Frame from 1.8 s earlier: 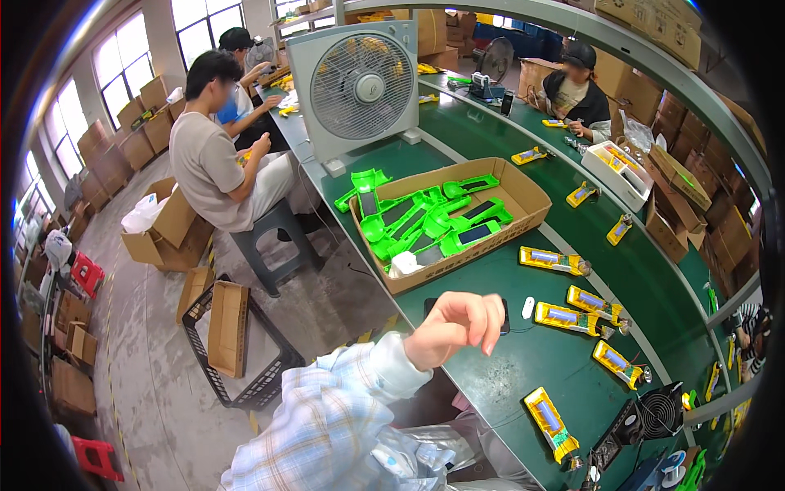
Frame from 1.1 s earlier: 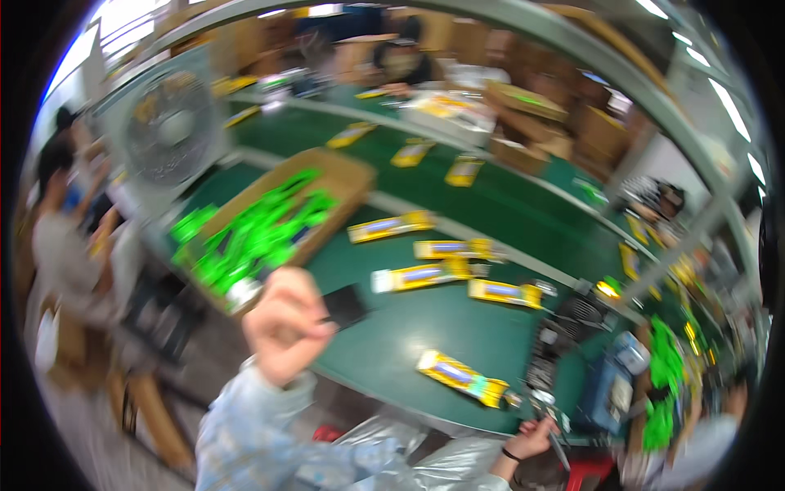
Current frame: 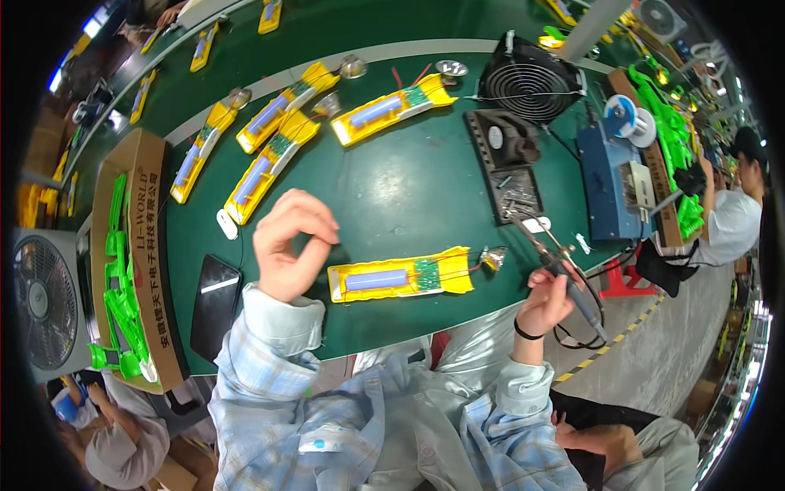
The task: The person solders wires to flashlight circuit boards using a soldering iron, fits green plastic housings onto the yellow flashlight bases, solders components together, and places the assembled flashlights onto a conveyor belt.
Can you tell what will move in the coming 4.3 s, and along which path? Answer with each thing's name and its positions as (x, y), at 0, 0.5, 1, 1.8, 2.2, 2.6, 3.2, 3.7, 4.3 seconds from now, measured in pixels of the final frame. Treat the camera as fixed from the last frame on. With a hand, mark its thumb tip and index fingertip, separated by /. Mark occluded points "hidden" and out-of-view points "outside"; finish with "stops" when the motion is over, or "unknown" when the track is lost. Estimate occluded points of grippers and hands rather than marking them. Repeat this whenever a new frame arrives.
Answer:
grey soldering iron with solder feed tube: (558, 273) (556, 271) (557, 270) (558, 270) (556, 266) (558, 269) (561, 267) (565, 267) (553, 306)
left hand: (324, 238)/(328, 240) (272, 382)/(293, 377) (356, 314)/(364, 302) (373, 340)/(347, 322) (374, 283)/(363, 283) (384, 274)/(393, 264) (400, 292)/(406, 281) (395, 292)/(402, 282) (393, 290)/(397, 285)
right hand: (562, 277)/(568, 263) (557, 277)/(562, 261) (563, 277)/(564, 261) (566, 279)/(567, 260) (568, 278)/(566, 259) (571, 282)/(567, 262) (581, 285)/(571, 261) (586, 284)/(574, 258) (579, 319)/(568, 305)

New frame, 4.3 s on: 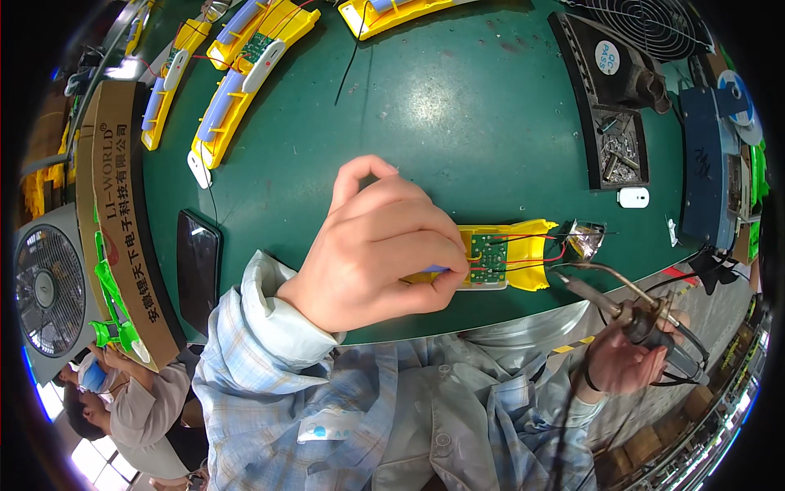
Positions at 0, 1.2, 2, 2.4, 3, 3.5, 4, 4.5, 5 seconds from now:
grey soldering iron with solder feed tube: (638, 324) (607, 315) (608, 315) (608, 318) (613, 320) (615, 323) (627, 337) (626, 338) (618, 328)
right hand: (664, 359)/(653, 327) (631, 335)/(627, 300) (630, 338)/(627, 299) (631, 343)/(625, 306) (637, 344)/(633, 307) (638, 347)/(637, 310) (652, 364)/(651, 327) (651, 361)/(648, 324) (646, 355)/(644, 315)

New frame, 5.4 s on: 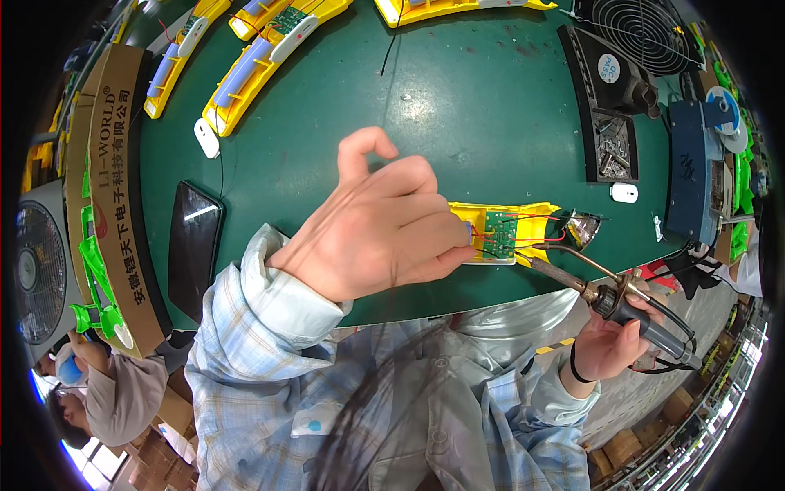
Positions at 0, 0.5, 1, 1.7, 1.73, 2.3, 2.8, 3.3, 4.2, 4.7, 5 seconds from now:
grey soldering iron with solder feed tube: (613, 304) (610, 303) (608, 300) (609, 296) (609, 296) (609, 299) (628, 302) (650, 244) (656, 227) (639, 202) (637, 197)
left hand: (445, 250)/(449, 241) (446, 246)/(451, 241) (446, 241)/(449, 239) (443, 240)/(449, 239) (444, 241)/(449, 239) (446, 242)/(448, 240) (448, 241)/(447, 241) (453, 245)/(444, 249) (402, 148)/(413, 119) (321, 102)/(328, 67) (78, 156)/(69, 130)
right hand: (642, 325)/(636, 293) (636, 325)/(630, 293) (630, 319)/(624, 290) (630, 311)/(626, 284) (631, 310)/(626, 283) (633, 312)/(626, 288) (651, 317)/(642, 290) (665, 264)/(659, 238) (664, 236)/(662, 212) (652, 208)/(647, 186) (649, 201)/(643, 182)

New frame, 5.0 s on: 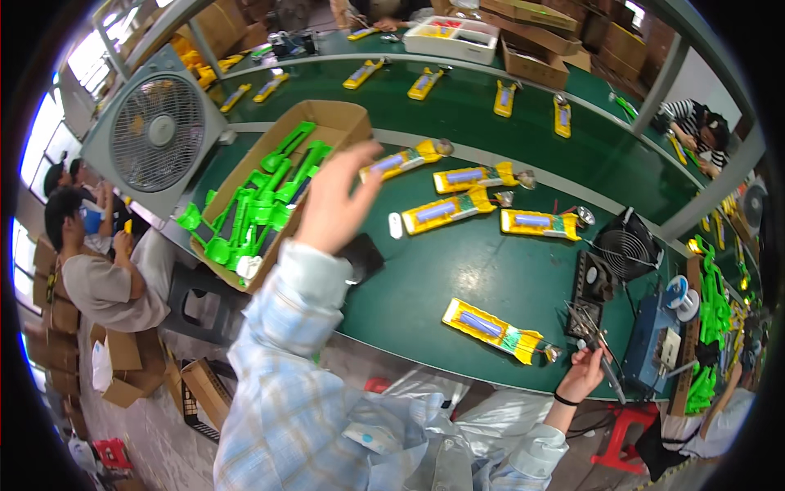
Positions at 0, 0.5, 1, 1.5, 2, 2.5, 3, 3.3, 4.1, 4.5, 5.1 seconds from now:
green plastic housing with dark panel: hidden hidden (495, 247) (503, 291) (509, 277) (529, 281) (518, 287) (519, 298) (517, 312) stops
left hand: (375, 178)/(376, 160) (301, 162)/(287, 163) (469, 279)/(478, 234) (499, 290)/(502, 280) (498, 269)/(505, 255) (504, 268)/(535, 278) (510, 294)/(521, 273) (516, 311)/(523, 280) (521, 342)/(525, 335) (522, 352)/(522, 344) (527, 340)/(529, 332)

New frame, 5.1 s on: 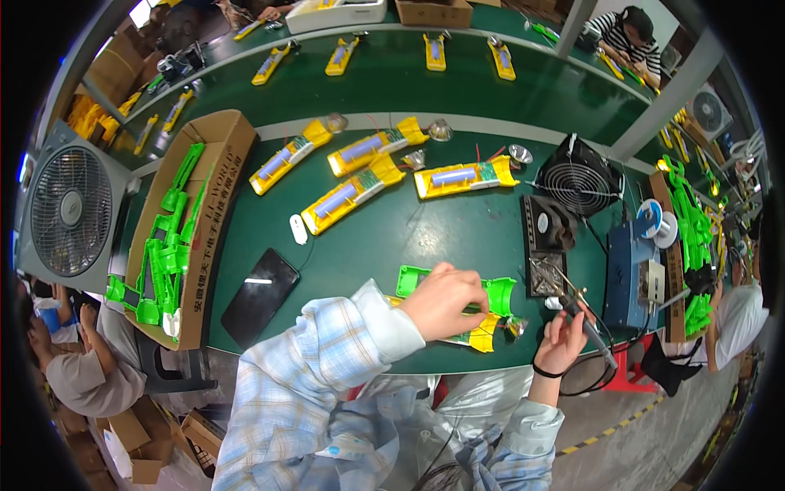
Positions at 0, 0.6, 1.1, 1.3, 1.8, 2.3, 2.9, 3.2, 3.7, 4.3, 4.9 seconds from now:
grey soldering iron with solder feed tube: (579, 318) (581, 317) (574, 269) (570, 276) (562, 279) (558, 277) (554, 278) stops
left hand: (480, 318)/(479, 308) (475, 309)/(472, 304) (467, 307)/(470, 301) (467, 308)/(468, 301) (466, 303)/(464, 301) stops
right hand: (584, 316)/(581, 301) (592, 320)/(583, 307) (588, 274)/(583, 260) (590, 283)/(584, 267) (572, 276)/(567, 269) (565, 276)/(560, 270) (558, 277)/(553, 270) (552, 276)/(549, 268) (547, 277)/(545, 267) (546, 276)/(545, 266) (553, 278)/(550, 269)

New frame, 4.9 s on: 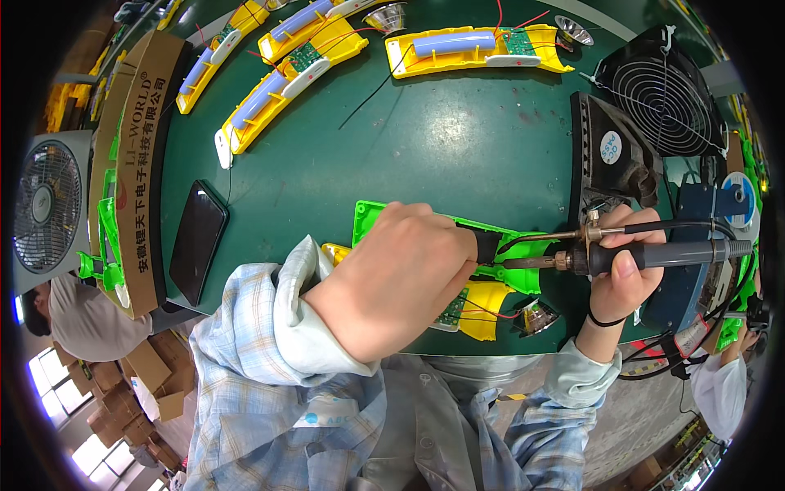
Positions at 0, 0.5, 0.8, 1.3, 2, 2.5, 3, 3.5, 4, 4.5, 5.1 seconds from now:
grey soldering iron with solder feed tube: (613, 258) (611, 256) (608, 255) (609, 269) (628, 250) (623, 246) (622, 245) (638, 225) (626, 229) (632, 192) (602, 157)
left hand: (459, 268)/(454, 265) (461, 269)/(455, 265) (462, 266)/(456, 263) (462, 268)/(456, 265) (457, 266)/(452, 263) (457, 266)/(453, 261) (463, 267)/(465, 260) (490, 316)/(501, 309) (423, 276)/(435, 265) (382, 309)/(399, 298) (389, 324)/(386, 318)
right hand: (618, 262)/(614, 236) (615, 258)/(611, 232) (610, 255)/(608, 230) (605, 273)/(613, 243) (657, 248)/(639, 229) (651, 244)/(634, 225) (644, 244)/(632, 226) (647, 220)/(639, 203) (641, 224)/(628, 209) (652, 180)/(636, 168) (573, 142)/(563, 140)

